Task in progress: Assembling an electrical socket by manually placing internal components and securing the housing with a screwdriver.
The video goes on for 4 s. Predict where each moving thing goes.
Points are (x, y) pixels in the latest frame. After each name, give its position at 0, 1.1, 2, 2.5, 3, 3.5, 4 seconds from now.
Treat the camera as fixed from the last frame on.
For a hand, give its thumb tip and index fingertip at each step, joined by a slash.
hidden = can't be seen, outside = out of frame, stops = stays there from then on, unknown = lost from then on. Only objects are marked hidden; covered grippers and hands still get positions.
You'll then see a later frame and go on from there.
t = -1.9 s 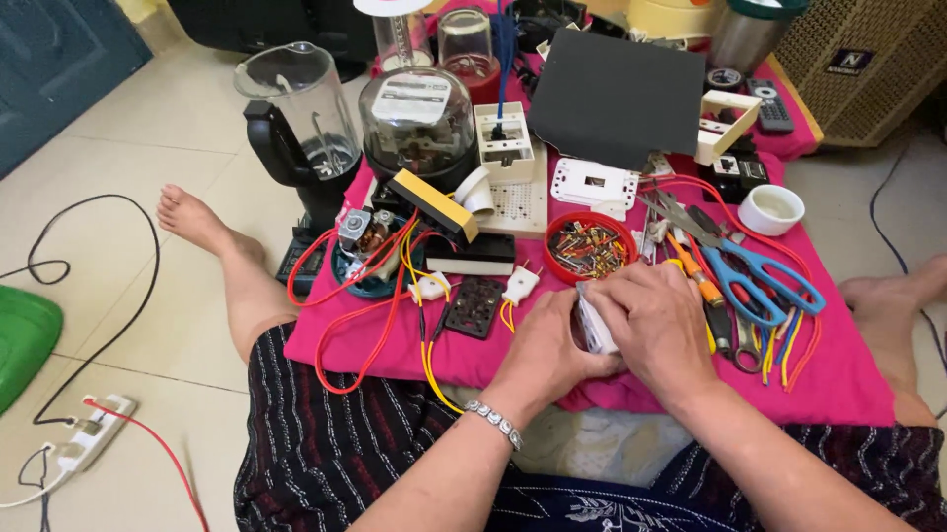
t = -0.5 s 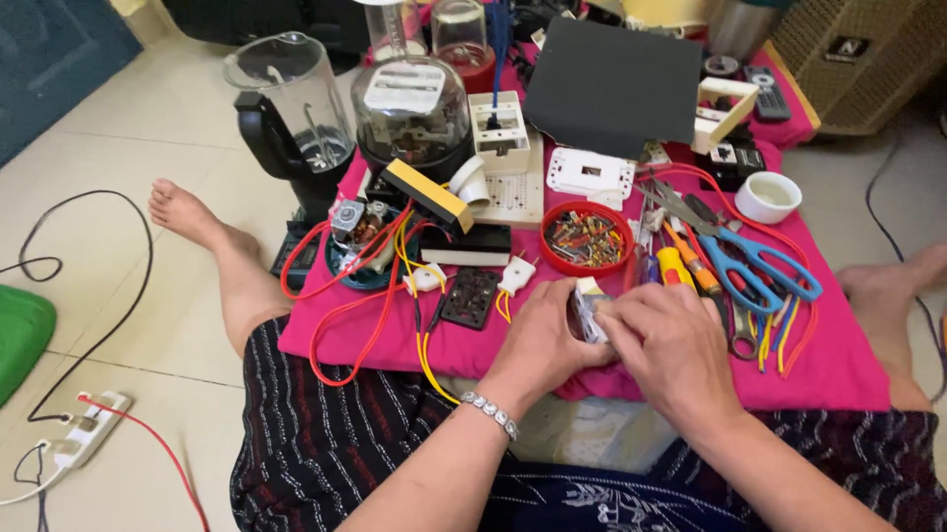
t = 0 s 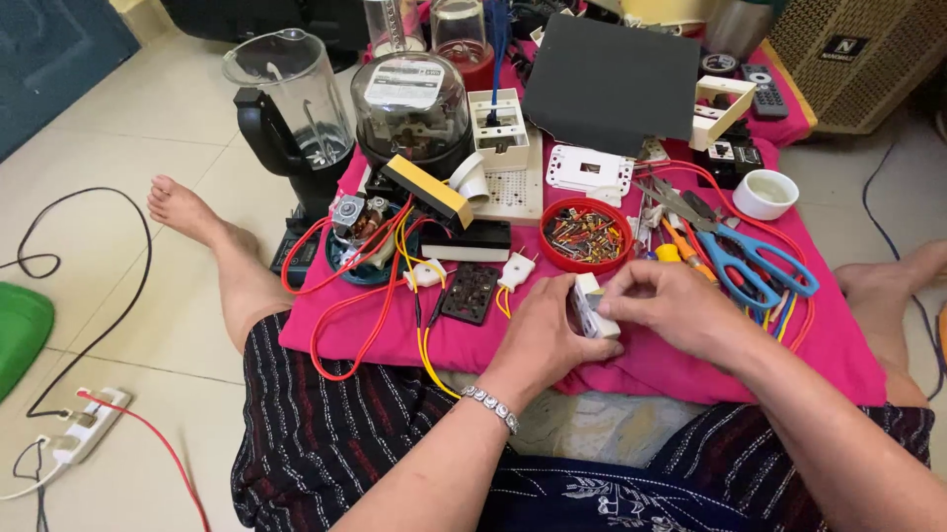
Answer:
small grey sandpaper piece: (595, 301) (591, 305) (593, 308) (577, 284) (580, 289) (583, 295) (586, 301)
right hand: (602, 315)/(604, 307) (594, 307)/(587, 300) (596, 307)/(593, 304) (586, 288)/(581, 284) (581, 281)/(579, 279) (584, 287)/(579, 287) (592, 304)/(591, 305)

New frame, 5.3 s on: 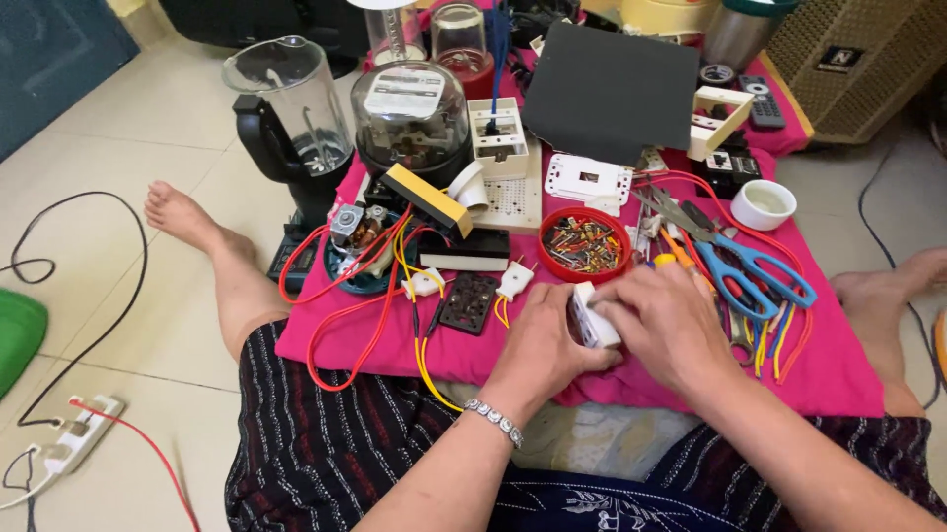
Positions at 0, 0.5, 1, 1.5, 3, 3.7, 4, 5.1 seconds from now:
white rectangular socket housing: (593, 316) (591, 314) (589, 312) (592, 307) (595, 304) (596, 304) (584, 292) (593, 302)
small grey sandpaper piece: (595, 304) (606, 318) (614, 343) (621, 302) (645, 289) (601, 296) (626, 280) (601, 302)
left hand: (618, 365)/(578, 296) (615, 361)/(576, 293) (611, 362)/(575, 292) (615, 355)/(578, 276) (596, 352)/(589, 264) (603, 323)/(584, 264) (601, 334)/(576, 277) (607, 344)/(597, 275)
right hand: (600, 310)/(599, 306) (613, 318)/(608, 316) (625, 345)/(618, 344) (628, 309)/(614, 295) (661, 296)/(650, 288) (611, 293)/(598, 282) (641, 279)/(629, 273) (604, 291)/(606, 287)

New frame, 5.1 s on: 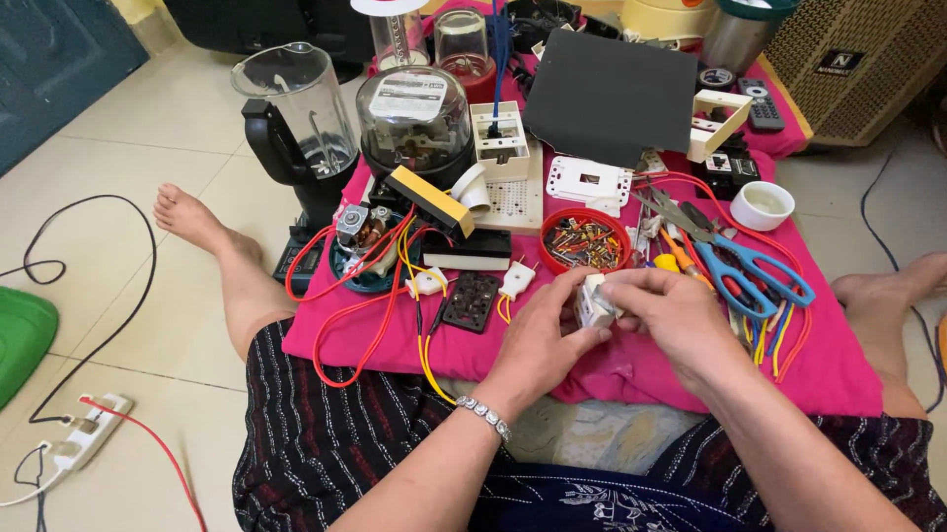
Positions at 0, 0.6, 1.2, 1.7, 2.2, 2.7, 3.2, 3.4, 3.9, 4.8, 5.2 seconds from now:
small grey sandpaper piece: (602, 301) (596, 291) (593, 292) (589, 285) (593, 306) (597, 310) (591, 289) (597, 300) (598, 304) (595, 304) (593, 297)
left hand: (608, 342)/(599, 275) (610, 343)/(592, 282) (606, 342)/(588, 283) (603, 347)/(585, 287) (599, 343)/(582, 284) (597, 340)/(580, 282) (602, 344)/(585, 286) (600, 339)/(581, 282) (599, 336)/(580, 277) (593, 333)/(575, 276) (591, 330)/(573, 274)
right hand: (605, 290)/(607, 287) (599, 289)/(603, 287) (598, 291)/(605, 289) (594, 284)/(602, 285) (602, 302)/(608, 304) (603, 309)/(610, 310) (597, 288)/(603, 290) (603, 298)/(610, 299) (601, 299)/(610, 301) stops

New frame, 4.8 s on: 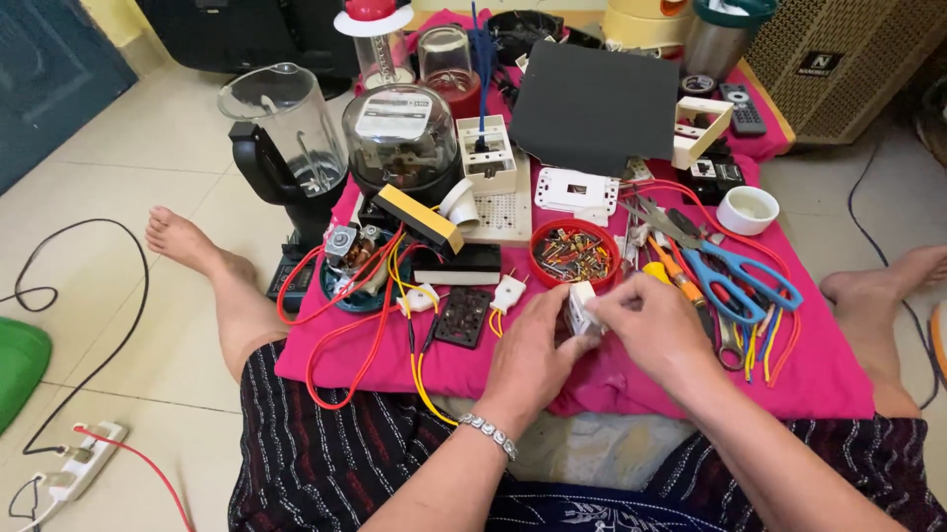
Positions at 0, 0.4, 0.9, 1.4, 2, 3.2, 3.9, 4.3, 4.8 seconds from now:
small grey sandpaper piece: (592, 319) (590, 313) (577, 294) (579, 289) (585, 313) (620, 281) (600, 318) (594, 290) (594, 313)
right hand: (594, 316)/(603, 316) (593, 311)/(603, 311) (579, 290)/(592, 293) (582, 286)/(594, 288) (592, 314)/(601, 316) (620, 274)/(624, 279) (599, 305)/(608, 314) (599, 286)/(611, 294) (599, 303)/(611, 315)

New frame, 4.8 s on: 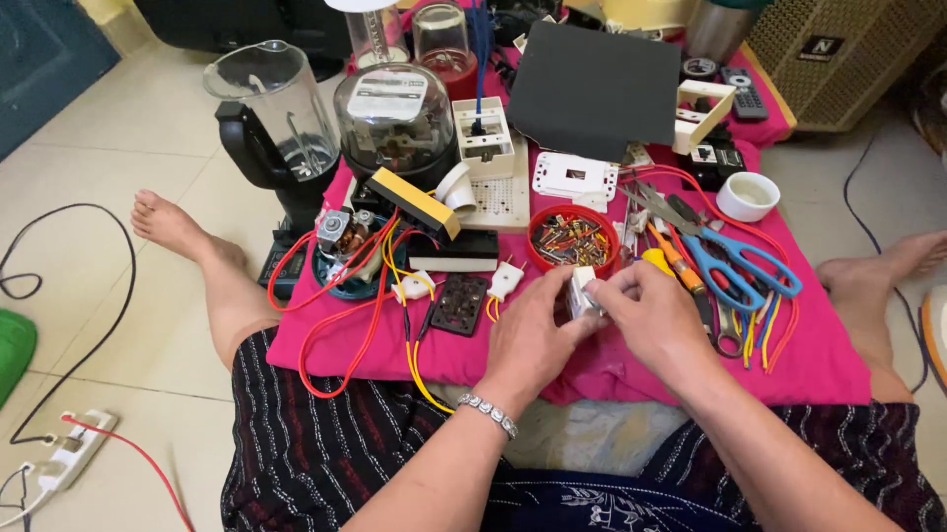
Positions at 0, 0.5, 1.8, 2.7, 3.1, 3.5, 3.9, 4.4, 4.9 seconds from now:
small grey sandpaper piece: (590, 300) (593, 287) (590, 284) (585, 274) (577, 268) (576, 270) (579, 276) (576, 281) (573, 288)
right hand: (595, 289)/(607, 301) (597, 280)/(608, 291) (591, 282)/(606, 292) (584, 272)/(599, 280) (578, 267)/(591, 272) (577, 271)/(593, 277) (577, 275)/(592, 280) (586, 265)/(585, 267) (576, 303)/(572, 284)

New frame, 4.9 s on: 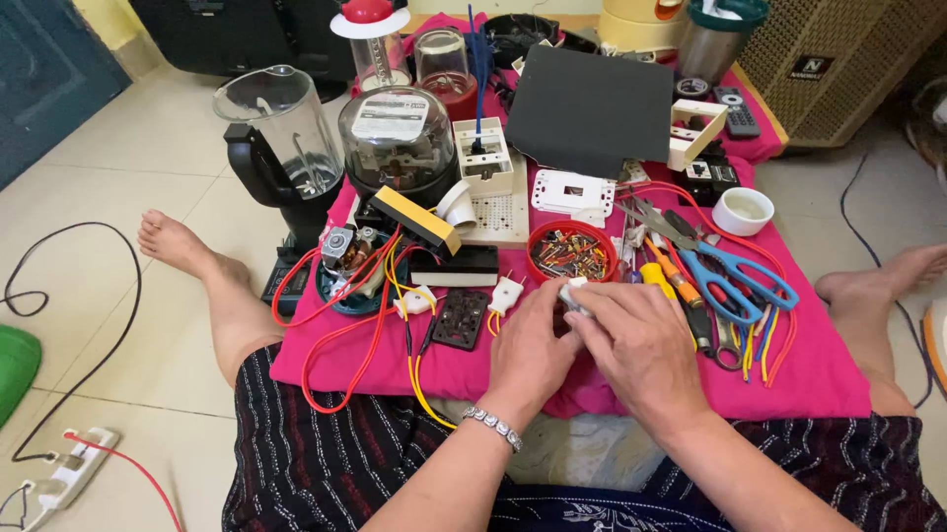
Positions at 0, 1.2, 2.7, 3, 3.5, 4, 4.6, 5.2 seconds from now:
white rectangular socket housing: (573, 297) (578, 301) (578, 297) (579, 298) (584, 303) (576, 303) (572, 314) (585, 342)
small grey sandpaper piece: (570, 299) (580, 309) (580, 309) (581, 304) (589, 316) (646, 308) (647, 325) (611, 322)
left hand: (579, 330)/(571, 288) (581, 326)/(564, 282) (582, 328)/(569, 283) (571, 329)/(571, 284) (582, 338)/(573, 289) (599, 339)/(570, 293) (586, 350)/(582, 286) (611, 403)/(581, 299)
right hand: (573, 314)/(569, 295) (563, 343)/(583, 297) (570, 344)/(584, 305) (566, 327)/(580, 287) (581, 347)/(584, 306) (658, 318)/(650, 307) (661, 335)/(655, 320) (621, 330)/(613, 322)

